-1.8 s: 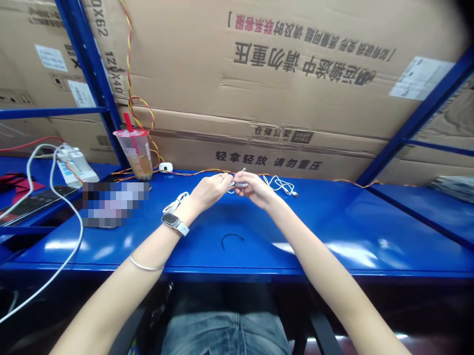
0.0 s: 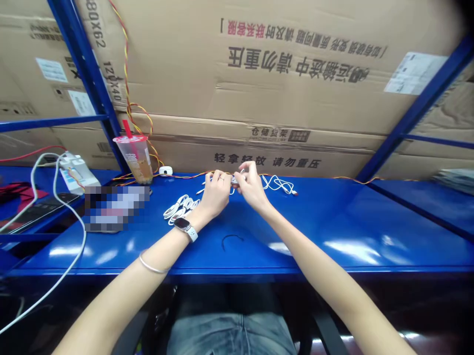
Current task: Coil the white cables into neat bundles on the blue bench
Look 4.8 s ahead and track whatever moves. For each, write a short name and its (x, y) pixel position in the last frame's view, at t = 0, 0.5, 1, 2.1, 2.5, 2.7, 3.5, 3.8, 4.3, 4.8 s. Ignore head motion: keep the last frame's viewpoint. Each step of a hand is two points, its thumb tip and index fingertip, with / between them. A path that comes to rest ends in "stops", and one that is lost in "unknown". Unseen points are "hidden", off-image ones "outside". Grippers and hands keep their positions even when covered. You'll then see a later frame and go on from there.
white cable: (230, 180) (202, 169) (204, 206) (202, 216) stops
white cable: (275, 182) (275, 182) (275, 182) (224, 190) (225, 186) (225, 185) (237, 200) (237, 201) (230, 188) (225, 190)
left hand: (228, 183)/(231, 181) (206, 164)/(210, 169) (213, 204)/(204, 206) (208, 197)/(207, 197) (214, 180)/(217, 177) (222, 180)/(225, 178) (231, 195)/(224, 186) (222, 193)/(222, 195) (228, 179)/(223, 182) (229, 185)/(223, 182)
right hand: (234, 172)/(241, 170) (236, 170)/(240, 170) (243, 179)/(244, 176) (233, 189)/(232, 190) (231, 186)/(230, 186) (229, 186)/(225, 185) (257, 192)/(256, 191) (257, 192)/(258, 191) (249, 184)/(249, 188) (239, 186)/(235, 186)

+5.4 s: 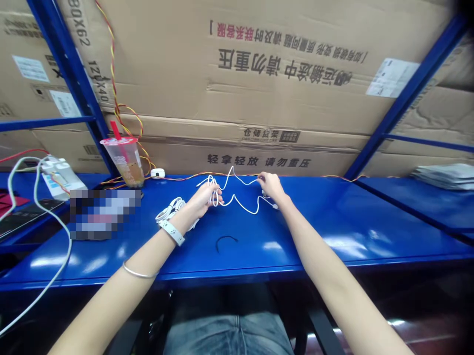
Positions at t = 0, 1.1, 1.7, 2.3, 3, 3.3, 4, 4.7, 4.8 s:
white cable: (226, 198) (224, 197) (222, 191) (223, 195) (228, 189) (228, 186) (210, 177) stops
left hand: (220, 186)/(219, 186) (232, 188)/(230, 192) (234, 197)/(233, 187) (241, 201)/(236, 199) (237, 191)/(231, 200) (233, 193)/(229, 196) (217, 178)/(212, 184) stops
right hand: (259, 179)/(258, 178) (236, 185)/(239, 185) (227, 186)/(229, 181) (226, 184)/(224, 183) (227, 177)/(227, 185) (229, 172)/(231, 177) (228, 238)/(229, 238) (229, 231)/(228, 232) (229, 232)/(228, 232)

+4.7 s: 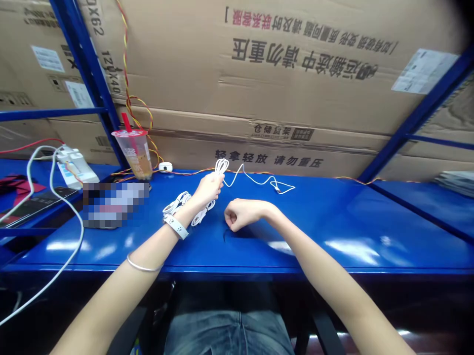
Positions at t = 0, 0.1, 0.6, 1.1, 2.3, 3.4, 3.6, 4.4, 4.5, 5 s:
white cable: (218, 174) (219, 173) (218, 174) (219, 175) (224, 177) (227, 176) (229, 175) (238, 187) (238, 188) (240, 181)
black twist tie: (230, 231) (230, 231) (229, 231) (231, 208) (229, 182) (233, 178) (231, 181) (238, 180) stops
left hand: (227, 175)/(221, 181) (226, 175)/(221, 181) (228, 176)/(222, 181) (225, 176)/(222, 182) (232, 173)/(231, 181) (237, 173)/(231, 186) (238, 174)/(234, 188) (249, 185)/(236, 198) (250, 188)/(236, 199) (249, 184)/(234, 193)
right hand: (235, 229)/(233, 229) (235, 230)/(234, 229) (234, 231)/(233, 228) (233, 209)/(233, 208) (229, 178)/(234, 176) (234, 176)/(232, 179) (230, 180)/(231, 187) (242, 170)/(243, 176) (243, 173)/(244, 178) (237, 176)/(237, 179)

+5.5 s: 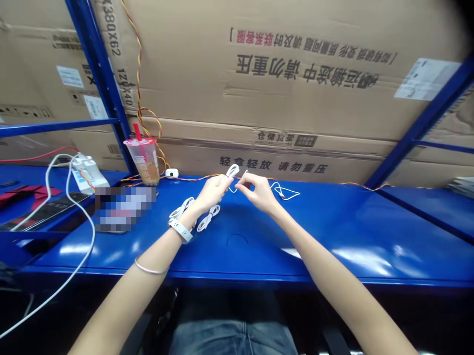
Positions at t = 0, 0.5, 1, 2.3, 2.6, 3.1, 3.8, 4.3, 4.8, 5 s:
white cable: (228, 177) (229, 177) (230, 178) (238, 194) (238, 198) (239, 195) (242, 192) (242, 189) (234, 177) (228, 173)
black twist tie: (234, 184) (230, 178) (232, 179) (238, 193) (238, 197) (238, 195) (242, 192) (242, 190) (234, 177) (226, 174)
left hand: (235, 177)/(227, 188) (232, 179)/(231, 181) (232, 181)/(231, 183) (241, 199)/(244, 201) (239, 202)/(243, 202) (238, 199)/(237, 196) (241, 194)/(240, 190) (236, 190)/(240, 186) (234, 179)/(233, 175) (229, 175)/(232, 181)
right hand: (236, 185)/(239, 190) (238, 185)/(239, 190) (238, 183)/(245, 190) (239, 192)/(238, 194) (238, 194)/(239, 197) (237, 192)/(240, 194) (241, 189)/(244, 191) (240, 185)/(242, 185) (250, 165)/(237, 180) (247, 169)/(234, 177)

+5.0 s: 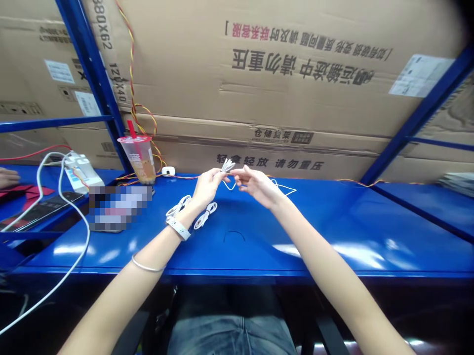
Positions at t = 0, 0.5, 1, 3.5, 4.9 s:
white cable: (224, 171) (212, 172) (200, 201) (187, 206) (187, 206)
white cable: (276, 184) (276, 184) (253, 181) (262, 184) (247, 187)
left hand: (225, 172)/(229, 178) (217, 171)/(220, 181) (210, 196)/(202, 199) (247, 167)/(249, 170) (249, 179)/(241, 181)
right hand: (243, 166)/(231, 174) (239, 180)/(238, 179) (248, 186)/(246, 184) (251, 176)/(247, 169) (244, 175)/(241, 179)

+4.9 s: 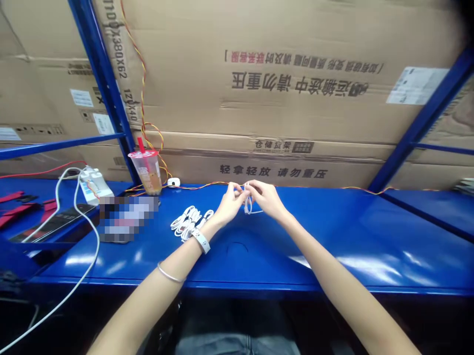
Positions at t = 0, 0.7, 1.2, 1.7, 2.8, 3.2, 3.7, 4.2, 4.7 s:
white cable: (247, 198) (246, 202) (239, 199) (250, 210) (226, 193) (224, 194) (239, 191) (233, 190) (214, 187)
left hand: (250, 190)/(243, 191) (245, 189)/(248, 191) (233, 181)/(237, 187) (257, 201)/(256, 196) (224, 176)/(221, 183) (218, 174)/(216, 179) (235, 177)/(244, 192) (236, 179)/(234, 180) (219, 170)/(212, 177)
right hand: (246, 186)/(243, 190) (257, 185)/(249, 187) (259, 195)/(258, 198) (245, 193)/(246, 202) (274, 203)/(269, 195) (268, 209)/(264, 209) (264, 181)/(272, 195) (243, 200)/(260, 208) (234, 207)/(237, 208)

